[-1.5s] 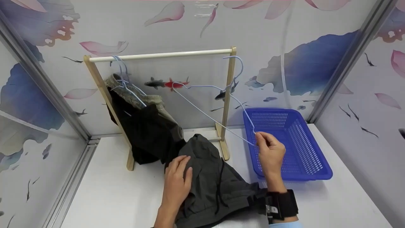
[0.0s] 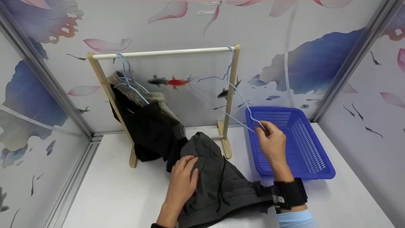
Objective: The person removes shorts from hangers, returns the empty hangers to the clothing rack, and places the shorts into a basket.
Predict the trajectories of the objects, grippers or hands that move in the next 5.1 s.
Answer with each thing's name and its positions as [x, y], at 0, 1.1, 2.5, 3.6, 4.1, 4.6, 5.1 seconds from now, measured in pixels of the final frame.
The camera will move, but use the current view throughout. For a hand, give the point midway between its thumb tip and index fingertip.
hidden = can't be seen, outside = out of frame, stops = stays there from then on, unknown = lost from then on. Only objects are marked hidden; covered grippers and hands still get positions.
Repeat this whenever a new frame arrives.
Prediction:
dark gray shorts: [216, 182] [214, 180] [215, 180] [215, 180] [219, 174] [220, 175] [224, 174]
left hand: [201, 162] [195, 162] [195, 172] [198, 176] stops
right hand: [260, 126] [242, 161] [217, 186] [215, 186] [226, 177] [228, 180] [233, 177]

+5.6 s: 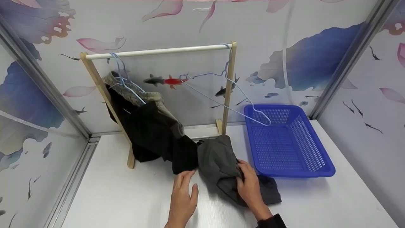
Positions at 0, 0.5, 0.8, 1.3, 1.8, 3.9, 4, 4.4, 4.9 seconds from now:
dark gray shorts: [228, 172] [233, 168] [237, 161] [249, 152] [267, 151] hidden [295, 136] [290, 144] [284, 148]
left hand: [198, 178] [199, 178] [199, 178] [199, 178] [204, 176] [212, 174] stops
right hand: [240, 170] [247, 162] [253, 156] [269, 150] [291, 144] unknown

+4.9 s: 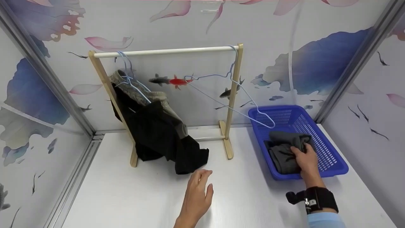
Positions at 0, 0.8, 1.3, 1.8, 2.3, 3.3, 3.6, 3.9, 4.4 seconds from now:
left hand: [214, 177] [214, 178] [212, 177] [209, 174] [204, 173] [193, 174] [191, 174] [190, 172] [187, 170]
right hand: [301, 144] [296, 149] [286, 152] [267, 157] [247, 156] [225, 148] [221, 145] [217, 140] [209, 132]

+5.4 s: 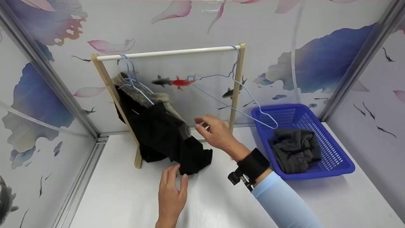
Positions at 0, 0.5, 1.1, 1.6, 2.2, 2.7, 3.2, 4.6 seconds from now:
khaki shorts: [162, 101] [162, 101] [161, 100] [162, 100] [162, 100] [164, 98] [166, 99] [177, 104]
light blue wire hanger: [137, 82] [137, 82] [137, 82] [138, 82] [138, 81] [141, 80] [145, 80] [166, 78]
right hand: [199, 124] [191, 120] [183, 125] [183, 124] [182, 121] [188, 116] [194, 116] [213, 118]

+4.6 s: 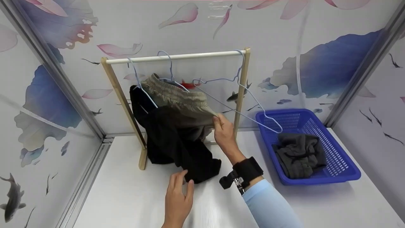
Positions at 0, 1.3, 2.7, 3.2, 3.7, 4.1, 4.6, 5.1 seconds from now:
khaki shorts: [182, 106] [199, 108] [210, 130] [213, 139] [215, 150] [213, 156] [214, 160] [216, 165]
light blue wire hanger: [172, 82] [203, 81] [211, 107] [215, 117] [215, 131] [215, 140] [218, 147] [219, 152]
left hand: [193, 175] [196, 176] [201, 178] [204, 179] [204, 177] [203, 173] [201, 169] [196, 162]
right hand: [217, 121] [241, 125] [255, 149] [258, 156] [260, 162] [263, 170] [267, 174] [270, 176]

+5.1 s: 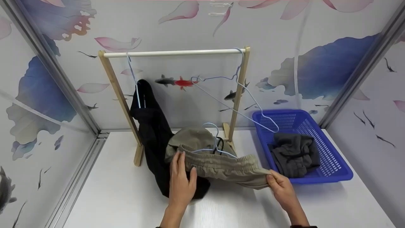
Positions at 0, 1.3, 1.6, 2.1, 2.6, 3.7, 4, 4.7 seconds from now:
khaki shorts: [212, 163] [214, 163] [213, 163] [211, 165] [206, 167] [204, 170] stops
light blue wire hanger: [215, 150] [216, 156] [219, 155] [222, 157] [220, 160] [225, 171] [228, 174] [228, 174]
left hand: [193, 159] [193, 160] [194, 161] [194, 164] [192, 168] [195, 177] [197, 179] [200, 176]
right hand: [266, 175] [270, 166] [272, 164] [269, 159] [255, 159] [232, 170] [230, 175] [232, 177]

